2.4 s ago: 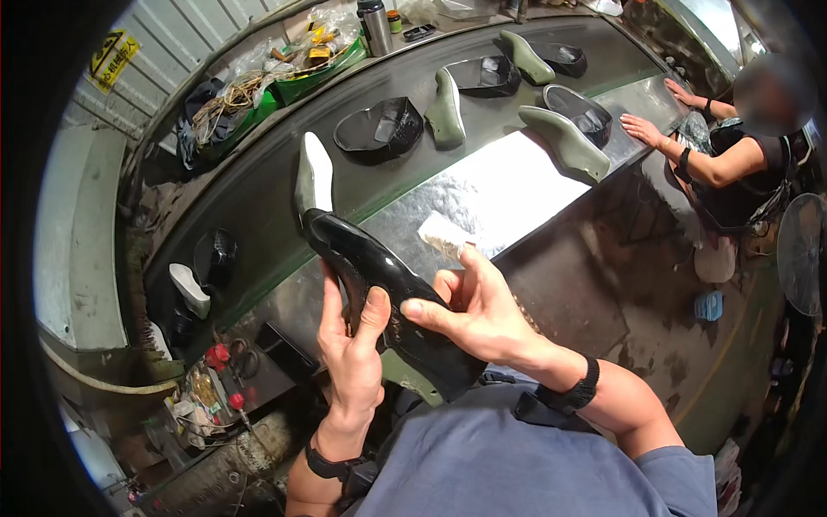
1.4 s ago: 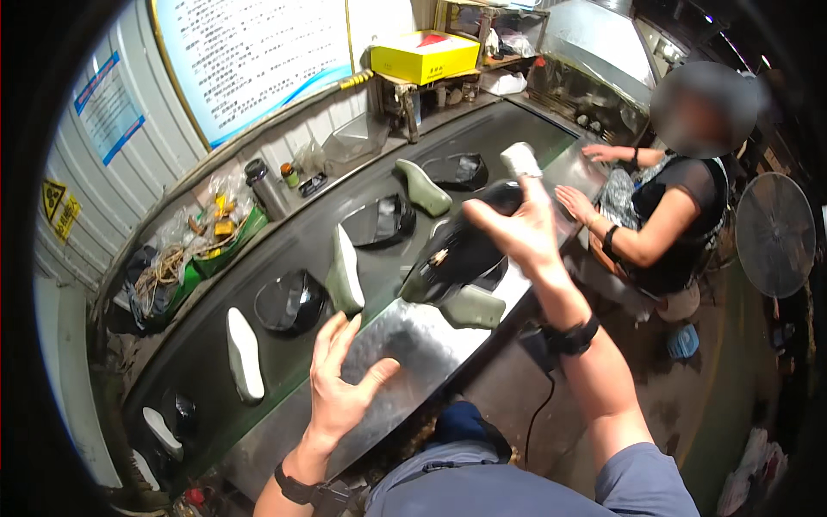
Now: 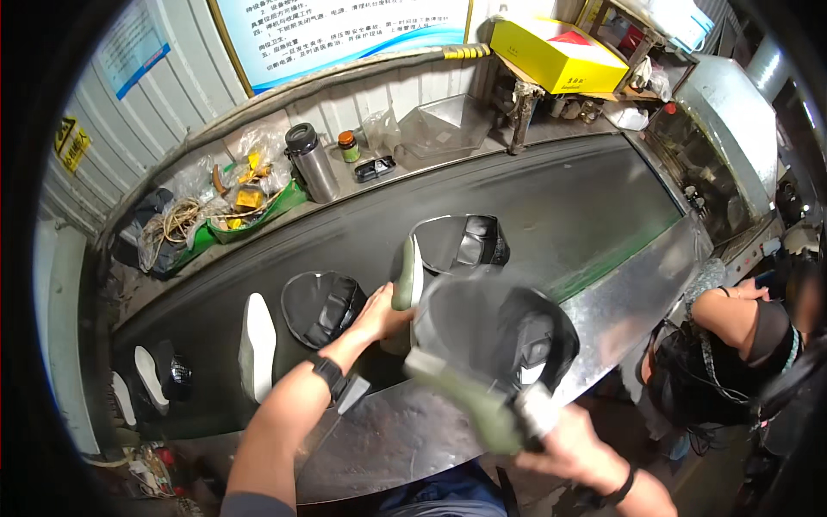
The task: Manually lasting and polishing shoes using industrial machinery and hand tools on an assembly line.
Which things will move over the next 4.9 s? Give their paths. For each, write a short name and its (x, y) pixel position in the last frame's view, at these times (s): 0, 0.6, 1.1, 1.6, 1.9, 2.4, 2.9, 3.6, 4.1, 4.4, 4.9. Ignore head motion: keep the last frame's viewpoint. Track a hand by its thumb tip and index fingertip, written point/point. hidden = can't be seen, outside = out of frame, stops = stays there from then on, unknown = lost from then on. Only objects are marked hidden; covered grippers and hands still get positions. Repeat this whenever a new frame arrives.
green shoe last: (468, 401) (420, 453) (420, 453) (420, 453) (420, 453) (420, 453) (420, 453) hidden hidden hidden hidden
black shoe upper: (498, 333) (413, 397) (413, 397) (413, 397) (413, 397) (413, 397) (413, 397) hidden hidden hidden hidden
green shoe last: (408, 274) (289, 389) (279, 465) (221, 454) (221, 454) (295, 516) outside hidden hidden hidden hidden
black shoe upper with gold ornament: (461, 243) (461, 243) (466, 241) (295, 484) (299, 476) (303, 475) (296, 487) outside hidden hidden hidden
left hand: (422, 313)/(398, 287) (258, 400)/(306, 382) (294, 471)/(268, 457) (241, 460)/(257, 459) (249, 442)/(256, 445) (259, 439)/(257, 435) (240, 455)/(238, 464) unknown
right hand: (527, 446)/(529, 389) (540, 267)/(548, 270) (497, 226)/(492, 229) outside outside outside/(317, 490) (313, 504)/(314, 468) outside unknown

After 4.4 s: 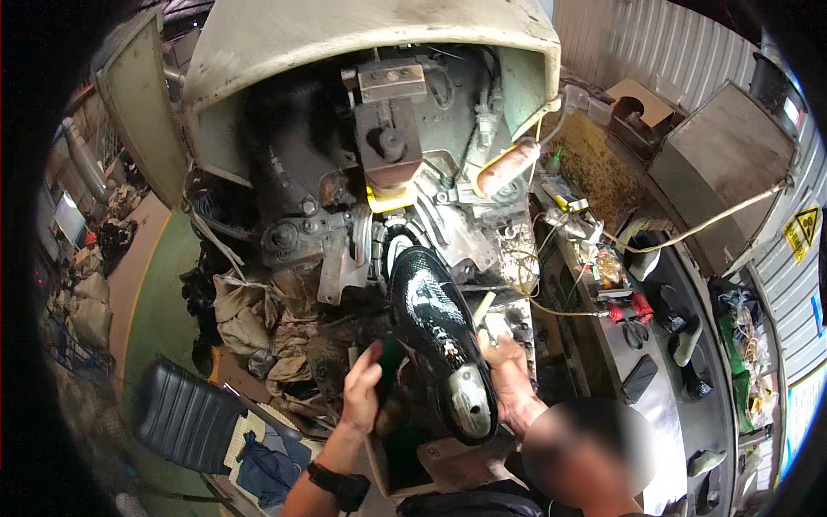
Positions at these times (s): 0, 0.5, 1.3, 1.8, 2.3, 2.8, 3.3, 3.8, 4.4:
green shoe last: (468, 398) (432, 339) (432, 346) (432, 348) (432, 352) (438, 351) (443, 350) (433, 348) (439, 353)
black shoe upper with gold ornament: (433, 317) (411, 281) (413, 290) (413, 287) (416, 293) (421, 285) (424, 281) (415, 282) (423, 283)
left hand: (380, 366)/(386, 339) (386, 296)/(400, 293) (385, 312)/(400, 317) (386, 313)/(400, 310) (386, 320)/(398, 317) (324, 381)/(310, 374) (322, 403)/(319, 406) (390, 308)/(431, 301) (400, 320)/(434, 317)
right hand: (484, 334)/(478, 337) (451, 299)/(449, 295) (450, 297)/(446, 297) (447, 304)/(437, 307) (456, 309)/(446, 311) (462, 317)/(446, 315) (463, 303)/(445, 300) (458, 312)/(449, 300) (459, 318)/(451, 306)

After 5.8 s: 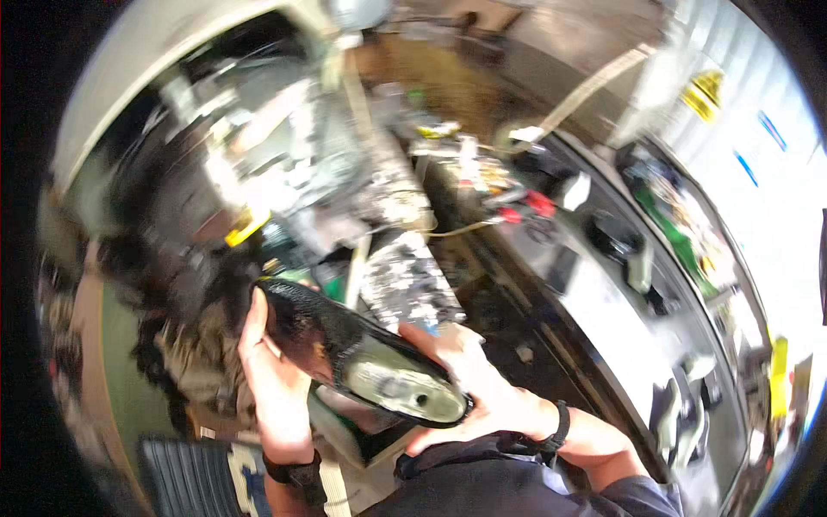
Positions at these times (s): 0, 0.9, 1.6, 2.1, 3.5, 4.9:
glossy black shoe on green last: (355, 352) (729, 427) (737, 433) (737, 433) hidden hidden
green shoe last: (695, 359) (695, 359) (696, 371) (680, 345) (628, 398) (449, 391)
black shoe upper with gold ornament: hidden (726, 396) (732, 390) (715, 400) (638, 367) (380, 325)
left hand: (256, 292)/(282, 278) (617, 340)/(611, 337) (689, 390)/(694, 366) (672, 359)/(685, 357) (643, 337)/(635, 330) (308, 241)/(323, 251)
right hand: (420, 450)/(415, 335) (735, 438)/(731, 436) (735, 415)/(728, 426) (717, 415)/(712, 413) (609, 405)/(639, 399) (430, 321)/(430, 331)

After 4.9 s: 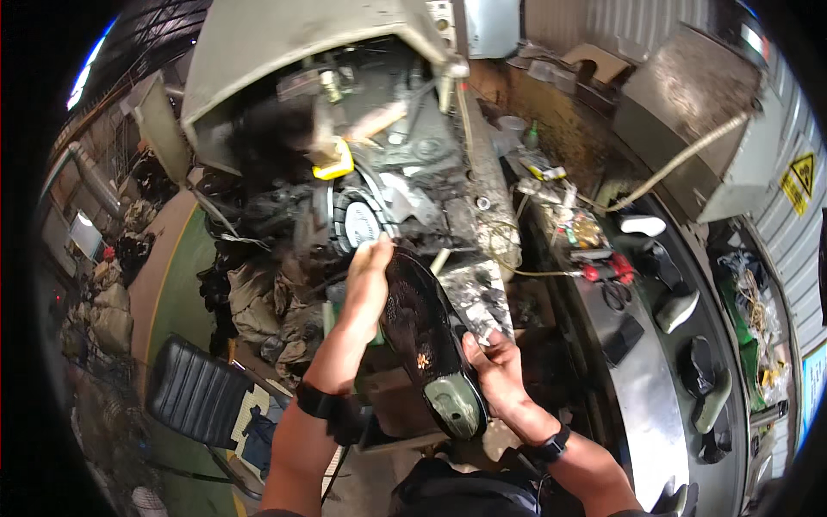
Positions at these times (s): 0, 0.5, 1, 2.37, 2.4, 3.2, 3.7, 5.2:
green shoe last: hidden hidden hidden hidden hidden (320, 354) (516, 460) (673, 503)
black shoe upper with gold ornament: hidden hidden hidden hidden hidden (275, 369) (508, 372) (694, 477)
green shoe last: (454, 402) (376, 296) (384, 286) (378, 276) (378, 276) (378, 276) (378, 276) hidden
black shoe upper with gold ornament: (420, 323) (353, 235) (364, 230) (363, 234) (363, 234) (363, 234) (363, 234) hidden
left hand: (384, 234)/(396, 248) (347, 266)/(358, 270) (353, 265)/(362, 277) (382, 360)/(378, 351) (377, 351)/(374, 342) (195, 321)/(221, 300) (479, 287)/(505, 288) (729, 444)/(727, 435)
right hand: (466, 337)/(463, 346) (397, 261)/(403, 252) (408, 254)/(412, 249) (495, 182)/(475, 171) (502, 188)/(484, 175) (400, 345)/(408, 280) (506, 477)/(526, 453) outside/(654, 516)

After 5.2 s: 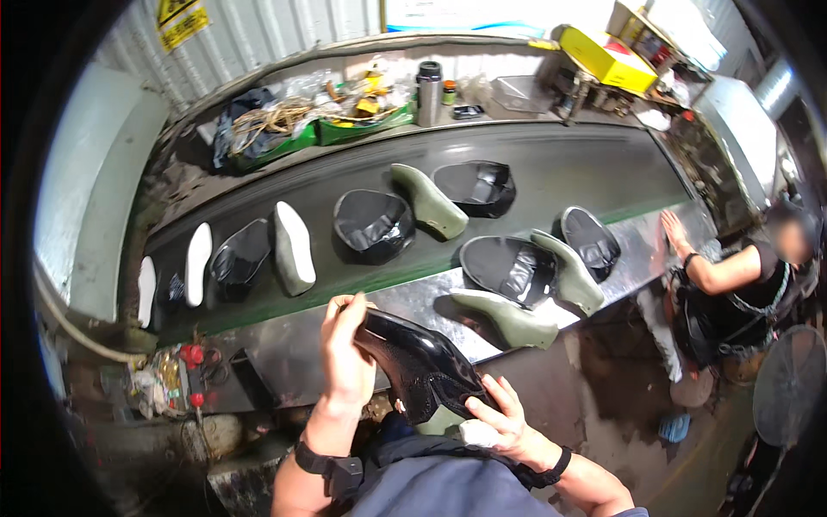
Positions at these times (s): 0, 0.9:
green shoe last: (442, 419) (645, 236)
black shoe upper with gold ornament: (416, 362) (649, 237)
left hand: (371, 302)/(358, 298) (586, 305)/(560, 295)
right hand: (469, 430)/(463, 418) (661, 248)/(688, 261)

